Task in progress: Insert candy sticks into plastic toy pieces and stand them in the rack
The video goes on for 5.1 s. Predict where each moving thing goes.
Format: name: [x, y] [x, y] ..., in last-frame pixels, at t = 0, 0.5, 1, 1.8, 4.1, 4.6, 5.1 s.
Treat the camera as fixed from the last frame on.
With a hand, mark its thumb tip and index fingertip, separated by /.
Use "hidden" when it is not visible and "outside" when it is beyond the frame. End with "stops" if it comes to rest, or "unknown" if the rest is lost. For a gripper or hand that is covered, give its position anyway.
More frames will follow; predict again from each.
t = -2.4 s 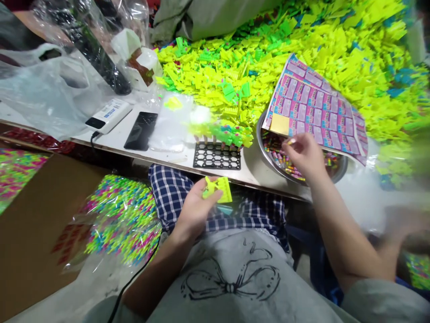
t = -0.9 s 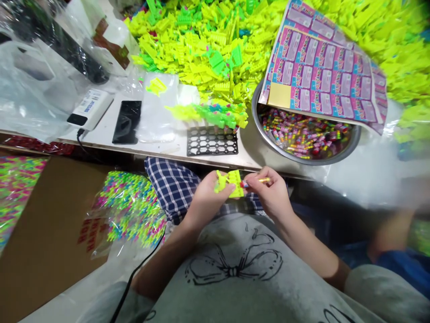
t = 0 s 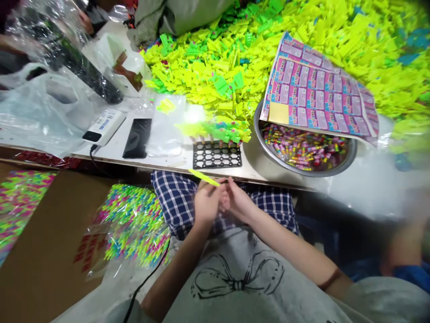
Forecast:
yellow plastic toy piece: [205, 178] [198, 142] [200, 138] [200, 132] hidden hidden hidden
left hand: [222, 186]/[223, 182] [211, 147]/[209, 148] stops
right hand: [228, 178]/[217, 190] [261, 162]/[256, 165] [258, 165]/[254, 166] [273, 176]/[263, 170] unknown

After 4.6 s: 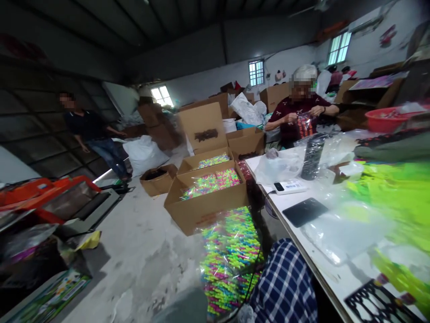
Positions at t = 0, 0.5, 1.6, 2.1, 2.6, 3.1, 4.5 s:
green plastic toy piece: hidden outside outside outside outside outside [386, 272]

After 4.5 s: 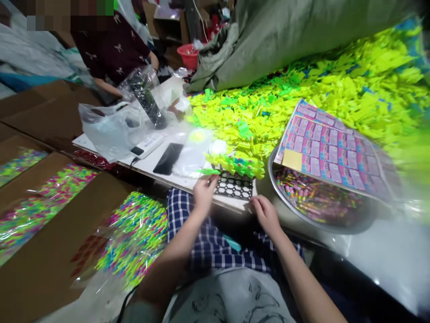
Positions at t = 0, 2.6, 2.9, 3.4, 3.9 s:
left hand: [217, 179]/[216, 178] [210, 177]/[213, 173] [184, 203]/[188, 197] [181, 198]/[187, 193] [185, 201]/[191, 197]
right hand: [255, 202]/[250, 204] [293, 193]/[297, 197] [293, 137]/[288, 143] [259, 113]/[259, 111] unknown

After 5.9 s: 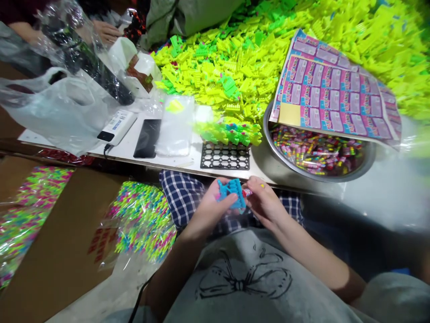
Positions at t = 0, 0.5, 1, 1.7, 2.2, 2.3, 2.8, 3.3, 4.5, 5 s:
blue plastic toy piece: [232, 194] [246, 199] [245, 198] [243, 196] [243, 195] [243, 195] [219, 189] [199, 166] [197, 140] [194, 140]
pink and yellow candy stick: [253, 190] [273, 198] [272, 196] [267, 191] [266, 190] [266, 190] [238, 187] hidden hidden hidden
left hand: [239, 194]/[233, 187] [253, 200]/[246, 195] [253, 199]/[245, 192] [250, 195]/[241, 189] [250, 194]/[241, 189] [250, 193]/[241, 188] [225, 188]/[223, 184] [211, 177]/[211, 173] [200, 151]/[201, 150] [195, 149]/[198, 149]
right hand: [248, 182]/[252, 191] [266, 186]/[272, 200] [263, 184]/[270, 195] [257, 183]/[256, 194] [258, 182]/[255, 192] [258, 181]/[255, 191] [246, 182]/[246, 183] [221, 180]/[214, 182] [256, 171]/[251, 171] [298, 139]/[282, 137]

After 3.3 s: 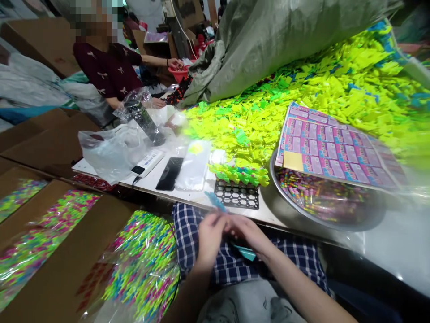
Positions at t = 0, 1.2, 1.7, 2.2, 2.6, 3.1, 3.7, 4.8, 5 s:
blue plastic toy piece: [216, 202] [213, 177] stops
yellow plastic toy piece: hidden hidden hidden hidden hidden hidden [236, 206] [250, 205] [248, 205]
left hand: [225, 214]/[226, 209] [216, 187]/[217, 186] [212, 185]/[214, 185] [211, 186]/[211, 186] [204, 187]/[205, 180] [201, 185]/[199, 181] [243, 214]/[236, 203] [257, 204]/[250, 198] [255, 203]/[250, 198]
right hand: [235, 218]/[228, 219] [268, 211]/[263, 210] [303, 186]/[290, 182] [285, 191]/[284, 192] [277, 118]/[280, 116] [261, 119]/[266, 118] [243, 215]/[246, 201] [314, 191]/[316, 190] [293, 183]/[294, 183]

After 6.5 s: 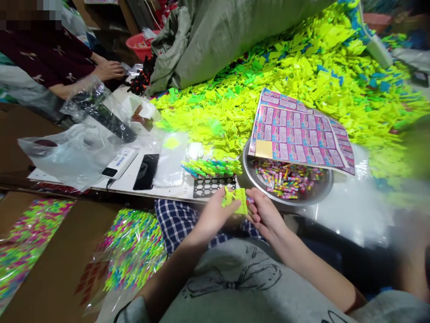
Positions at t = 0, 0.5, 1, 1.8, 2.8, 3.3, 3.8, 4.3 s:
yellow plastic toy piece: [236, 200] [240, 203] [239, 202] [238, 183] [231, 175] [232, 170] [232, 170] hidden
pink and yellow candy stick: [251, 202] [256, 202] [259, 201] [241, 191] hidden hidden hidden hidden
metal bowl of candy sticks: [288, 173] [288, 173] [288, 173] [288, 173] [288, 173] [288, 173] [275, 179] [274, 180]
left hand: [241, 200]/[237, 195] [244, 203]/[239, 201] [245, 205]/[239, 201] [195, 204]/[193, 192] [190, 207]/[186, 196] [188, 206]/[181, 194] [185, 205]/[175, 195] [186, 203]/[177, 192]
right hand: [247, 189]/[254, 200] [253, 192]/[261, 204] [252, 192]/[259, 203] [240, 191]/[234, 186] [234, 187]/[225, 179] [240, 198]/[237, 196] [282, 193]/[280, 190] [286, 202]/[288, 197]

